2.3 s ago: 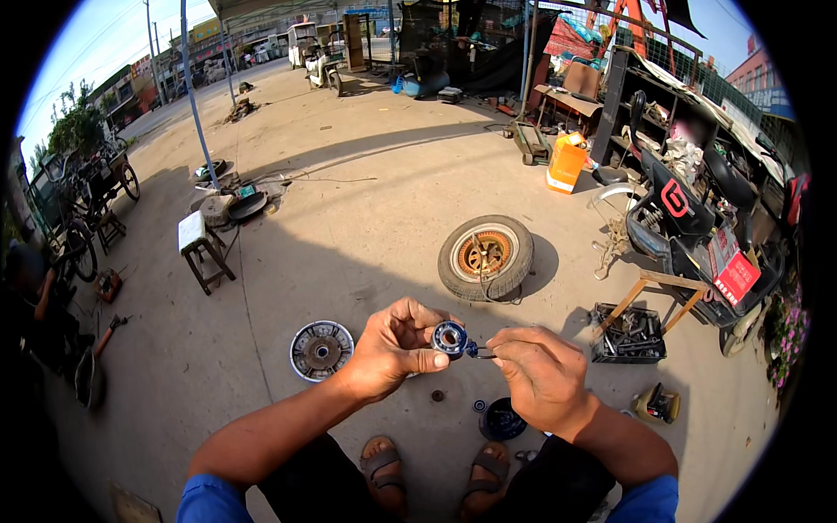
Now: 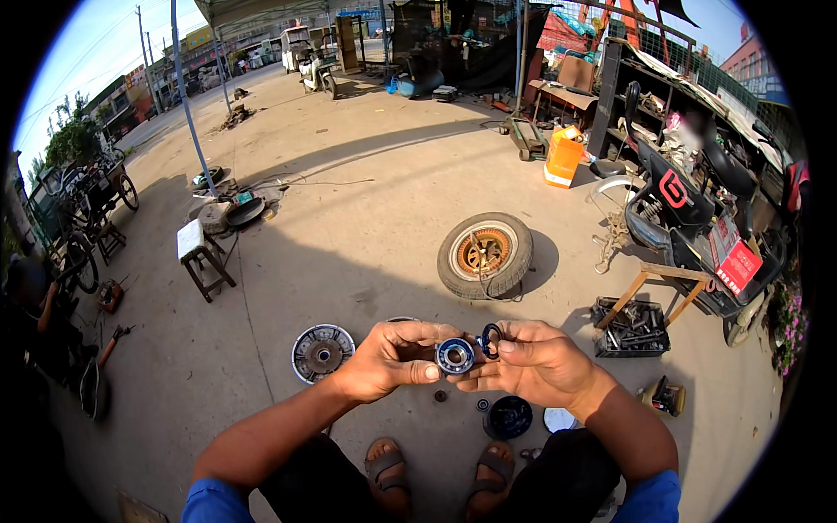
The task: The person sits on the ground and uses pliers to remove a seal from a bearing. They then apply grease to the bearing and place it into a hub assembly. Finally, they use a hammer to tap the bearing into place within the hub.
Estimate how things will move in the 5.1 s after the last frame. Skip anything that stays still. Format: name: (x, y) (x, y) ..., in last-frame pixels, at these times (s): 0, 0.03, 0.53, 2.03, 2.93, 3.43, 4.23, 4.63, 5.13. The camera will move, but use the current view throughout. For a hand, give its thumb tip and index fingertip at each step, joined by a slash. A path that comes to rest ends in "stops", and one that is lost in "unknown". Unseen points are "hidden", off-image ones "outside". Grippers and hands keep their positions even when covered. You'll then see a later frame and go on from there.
blue-greased ball bearing: (455, 356) (455, 355) (448, 345) (454, 347) (454, 350) (452, 343) (455, 333) (445, 341) (445, 345)
black bearing seal ring: (490, 341) (491, 341) (486, 341) (481, 344) (482, 344) (469, 363) (502, 331) (473, 342) (469, 348)
left hand: (441, 373)/(458, 335) (442, 373)/(458, 335) (441, 369)/(449, 329) (446, 367)/(454, 333) (445, 368)/(455, 332) (443, 362)/(449, 328) (451, 355)/(451, 314) (441, 366)/(434, 327) (443, 372)/(434, 334)
right hand: (505, 344)/(476, 344) (504, 344)/(475, 344) (499, 340)/(481, 349) (494, 350)/(502, 345) (495, 351)/(499, 344) (489, 368)/(487, 363) (508, 334)/(512, 335) (484, 346)/(482, 348) (479, 351)/(478, 356)

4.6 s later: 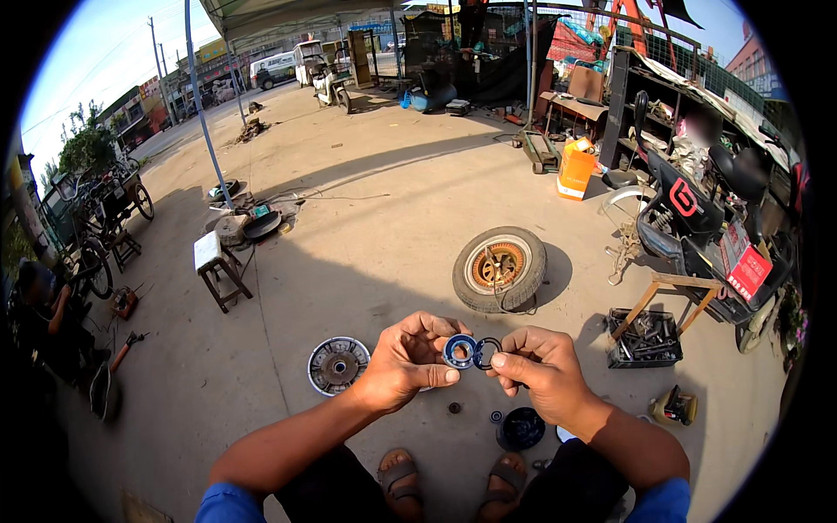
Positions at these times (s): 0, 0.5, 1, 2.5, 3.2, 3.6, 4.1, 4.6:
blue-greased ball bearing: (460, 352) (461, 356) (460, 355) (460, 353) (462, 355) (464, 352) (471, 361) (469, 373)
black bearing seal ring: (488, 353) (483, 359) (504, 343) (484, 370) (483, 370) (493, 352) (499, 350) (496, 358)
left hand: (456, 376)/(450, 338) (458, 381)/(450, 345) (459, 378)/(448, 346) (458, 372)/(452, 343) (463, 377)/(451, 346) (465, 374)/(450, 330) (469, 396)/(464, 324) (464, 395)/(480, 356)
right hand: (498, 357)/(496, 359) (493, 362)/(492, 367) (509, 354)/(517, 355) (505, 388)/(502, 377) (498, 379)/(497, 370) (504, 357)/(485, 358) (510, 356)/(487, 358) (507, 362)/(485, 366)

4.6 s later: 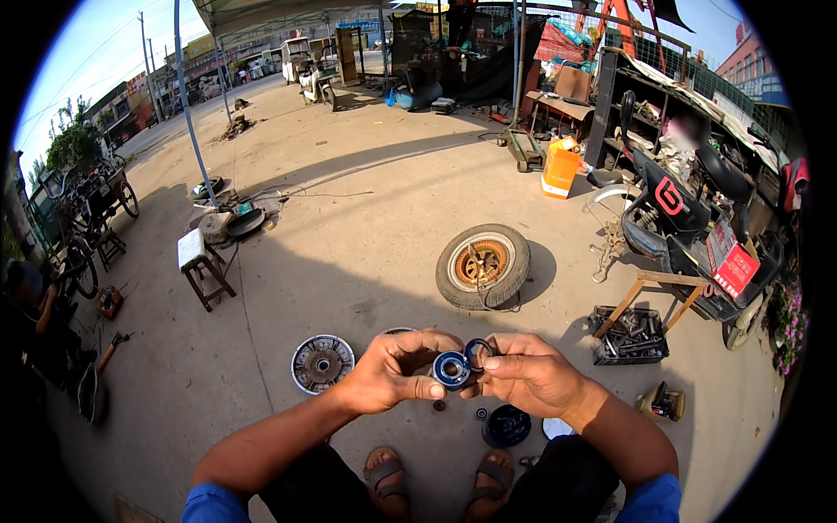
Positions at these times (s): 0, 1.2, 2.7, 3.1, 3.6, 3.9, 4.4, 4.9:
blue-greased ball bearing: (451, 370) (441, 353) (447, 359) (441, 352) (428, 353) stops
black bearing seal ring: (479, 354) (484, 342) (471, 357) (486, 342) (524, 403) (510, 422) stops
left hand: (447, 392)/(463, 352) (442, 375)/(443, 337) (450, 380)/(449, 347) (445, 377)/(438, 340) (437, 380)/(423, 338) (431, 378)/(425, 338) stops
right hand: (491, 358)/(468, 363) (492, 355)/(501, 352) (488, 367)/(485, 358) (497, 354)/(498, 348) (528, 406)/(526, 403) (514, 423)/(517, 423) stops

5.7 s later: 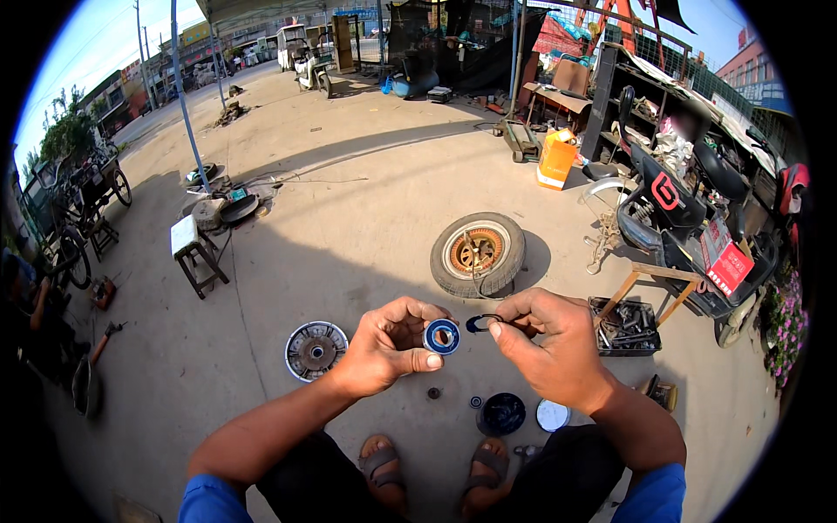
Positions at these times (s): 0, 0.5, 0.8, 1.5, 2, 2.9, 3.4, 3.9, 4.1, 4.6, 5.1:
blue-greased ball bearing: (442, 337) (451, 345) (452, 343) (451, 344) (457, 354) (452, 344) (448, 341) (454, 347) stops
black bearing seal ring: (485, 323) (479, 339) (479, 345) (478, 351) (482, 348) (483, 344) (471, 358) (481, 349) (475, 355) (470, 358) (466, 357)
left hand: (444, 359)/(443, 321) (452, 371)/(454, 333) (452, 367)/(451, 333) (449, 367)/(447, 335) (457, 374)/(458, 343) (455, 368)/(445, 335) (452, 363)/(442, 335) (457, 373)/(446, 338) (457, 371)/(447, 336) (460, 369)/(444, 332) (452, 363)/(447, 332)
right hand: (498, 329)/(503, 321) (494, 345)/(501, 339) (491, 355)/(496, 345) (502, 364)/(498, 356) (496, 352)/(496, 343) (492, 354)/(499, 348) (495, 366)/(492, 363) (494, 356)/(497, 347) (489, 365)/(491, 359) (476, 371)/(484, 365) (470, 373)/(480, 369)

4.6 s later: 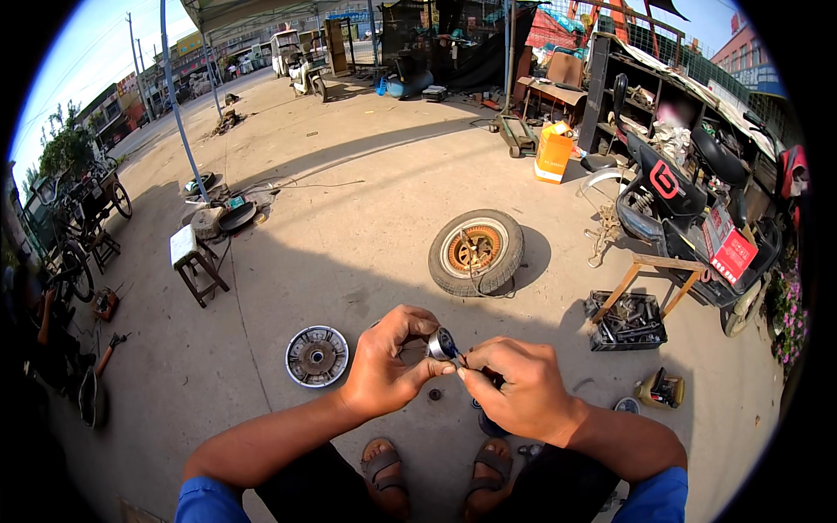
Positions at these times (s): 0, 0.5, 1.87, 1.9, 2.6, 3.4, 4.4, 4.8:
black bearing seal ring: (460, 360) (455, 359) (466, 345) (466, 346) (479, 339) (463, 362) (463, 352) (462, 345)
left hand: (451, 371)/(434, 333) (444, 365)/(436, 333) (440, 365)/(454, 337) (440, 365)/(453, 337) (442, 364)/(452, 336) (442, 364)/(449, 335) (441, 369)/(438, 340) (443, 373)/(447, 339)
right hand: (467, 373)/(474, 367) (461, 375)/(470, 371) (488, 360)/(485, 352) (488, 361)/(485, 352) (498, 350)/(496, 343) (482, 376)/(479, 369) (481, 366)/(479, 360) (485, 367)/(480, 355)

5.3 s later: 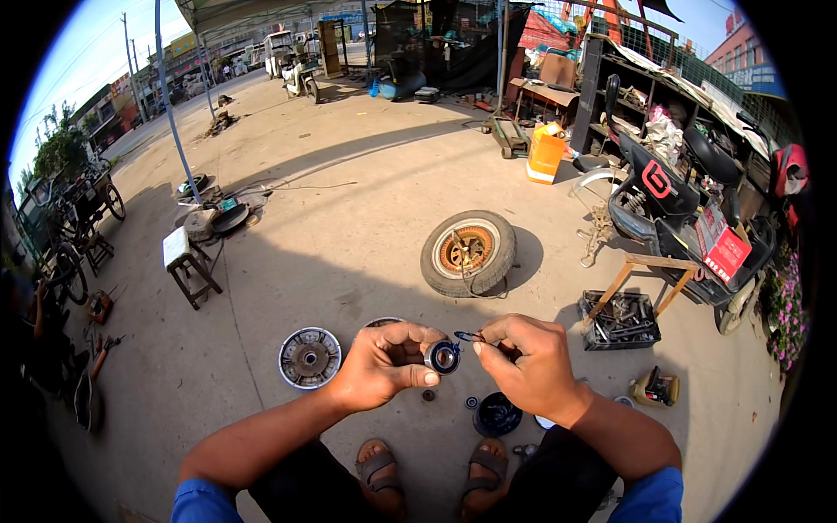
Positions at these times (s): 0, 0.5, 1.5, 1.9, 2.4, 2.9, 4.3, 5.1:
blue-greased ball bearing: (442, 357) (439, 350) (433, 342) (432, 343) (441, 358) (434, 345) (441, 355) (445, 364)
black bearing seal ring: (469, 337) (465, 342) (453, 360) (455, 362) (460, 351) (450, 363) (459, 350) (448, 362)
left hand: (440, 376)/(444, 345) (435, 371)/(441, 340) (426, 357)/(434, 337) (426, 359)/(431, 335) (435, 373)/(442, 344) (433, 362)/(432, 336) (433, 368)/(446, 344) (431, 375)/(453, 351)
right hand: (486, 345)/(490, 341) (480, 351)/(487, 348) (477, 372)/(472, 364) (477, 369)/(477, 363) (475, 359)/(476, 352) (464, 377)/(464, 372) (476, 356)/(475, 347) (476, 370)/(468, 357)

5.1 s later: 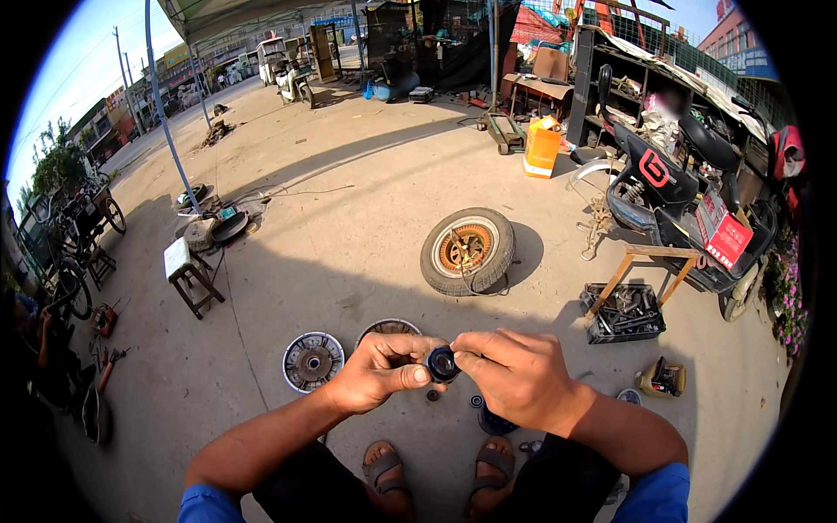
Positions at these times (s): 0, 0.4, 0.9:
left hand: (428, 376)/(450, 351) (428, 372)/(447, 344) (427, 366)/(441, 329)
right hand: (473, 369)/(465, 357) (470, 349)/(468, 343) (455, 356)/(456, 377)

